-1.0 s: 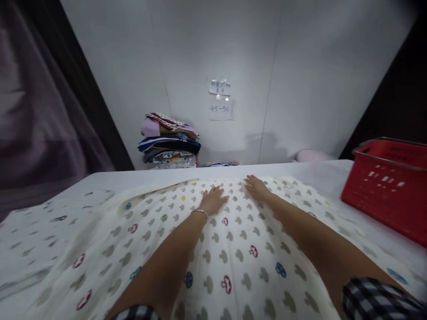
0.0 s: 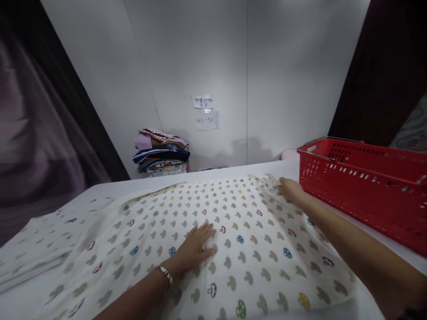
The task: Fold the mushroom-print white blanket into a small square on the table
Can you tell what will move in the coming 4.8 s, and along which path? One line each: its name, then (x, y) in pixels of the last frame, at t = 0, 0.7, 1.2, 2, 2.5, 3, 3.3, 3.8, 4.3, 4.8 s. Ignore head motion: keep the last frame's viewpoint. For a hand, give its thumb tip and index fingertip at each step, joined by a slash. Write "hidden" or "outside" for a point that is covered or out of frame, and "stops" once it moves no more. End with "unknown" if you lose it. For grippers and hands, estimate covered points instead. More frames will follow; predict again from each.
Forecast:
white mushroom-print blanket: (202, 220) (183, 231) (185, 234) (181, 237) (172, 239) (171, 239) (167, 241) (164, 242) (187, 243) (186, 239)
left hand: (215, 247)/(218, 229) (203, 218)/(206, 214) unknown
right hand: (279, 189)/(276, 188) (223, 226)/(221, 229) (203, 212)/(205, 214) (208, 205)/(206, 204) (196, 217)/(198, 221) (190, 227)/(193, 226) (199, 236)/(195, 225) (257, 270)/(250, 253) (287, 319)/(280, 319) (237, 262)/(240, 267)

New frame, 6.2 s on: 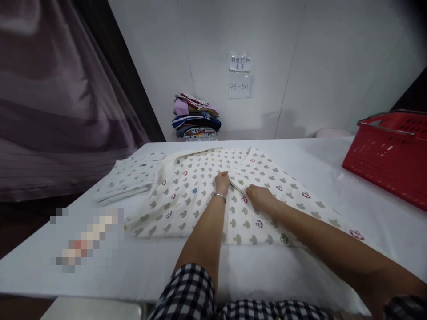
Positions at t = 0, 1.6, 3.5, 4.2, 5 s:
white mushroom-print blanket: (212, 188) (226, 188) hidden (232, 187) (234, 188)
left hand: (229, 176)/(228, 172) (226, 172)/(227, 172) (232, 153)/(226, 151) (237, 153)/(233, 150) (253, 165)/(250, 159)
right hand: (249, 194)/(249, 196) (236, 177)/(235, 178) unknown

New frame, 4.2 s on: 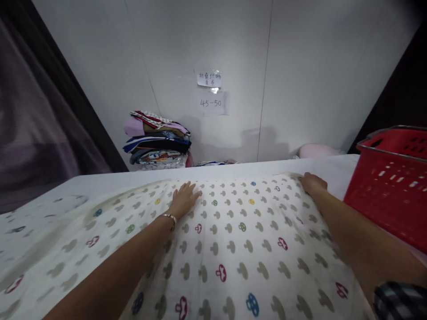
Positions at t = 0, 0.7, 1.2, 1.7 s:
left hand: (199, 193)/(196, 185) (220, 212)/(218, 200) stops
right hand: (300, 178)/(304, 179) (286, 176)/(282, 176) (283, 174)/(283, 174) unknown

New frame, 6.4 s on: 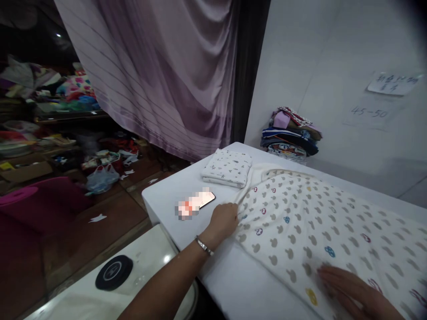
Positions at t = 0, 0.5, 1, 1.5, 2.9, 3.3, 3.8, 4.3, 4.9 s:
white mushroom-print blanket: (340, 227) (321, 228) (298, 216) (292, 211) (292, 208) (296, 210) (294, 208) (292, 209) (290, 210)
left hand: (234, 217)/(236, 217) (239, 217)/(247, 216) (235, 210)/(242, 205) (225, 203)/(228, 204) (220, 200)/(221, 202) stops
right hand: (331, 282)/(320, 267) (274, 174)/(269, 170) (269, 158)/(267, 158) (264, 162)/(265, 156) (267, 166)/(265, 162) (275, 168)/(276, 171) (272, 167)/(271, 158) (255, 169)/(253, 166) (253, 168)/(250, 167)

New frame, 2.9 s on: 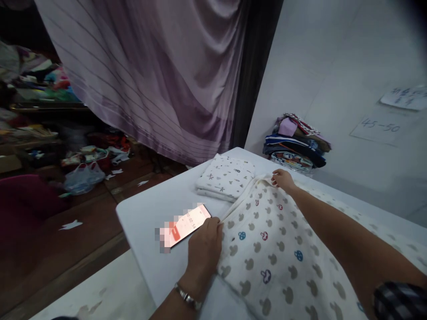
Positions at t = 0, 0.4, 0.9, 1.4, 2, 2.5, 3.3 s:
white mushroom-print blanket: (310, 240) (315, 243) (311, 239) (309, 242) (307, 243) (305, 241) (346, 273)
right hand: (273, 179)/(271, 174) (282, 182)/(282, 185) (278, 181)/(277, 170) (260, 182)/(256, 177) (256, 181)/(253, 179) (261, 181)/(257, 176) (306, 221)/(302, 220)

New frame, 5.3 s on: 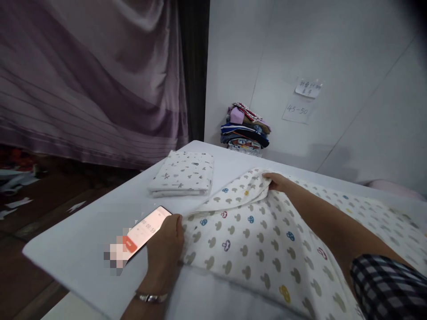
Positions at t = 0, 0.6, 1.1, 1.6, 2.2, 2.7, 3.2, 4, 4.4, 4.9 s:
white mushroom-print blanket: (304, 229) (304, 229) (305, 231) (310, 234) (306, 230) (308, 227) (261, 203) (255, 207) stops
left hand: (178, 220)/(180, 221) (178, 220)/(180, 221) (178, 219)/(180, 220) (178, 219)/(179, 221) (178, 219)/(179, 220) (177, 220)/(179, 220) (173, 223)/(177, 224) (180, 222)/(179, 226) (180, 224)/(178, 230) (178, 220)/(175, 230)
right hand: (261, 176)/(262, 177) (267, 183)/(269, 179) (266, 182)/(273, 184) unknown

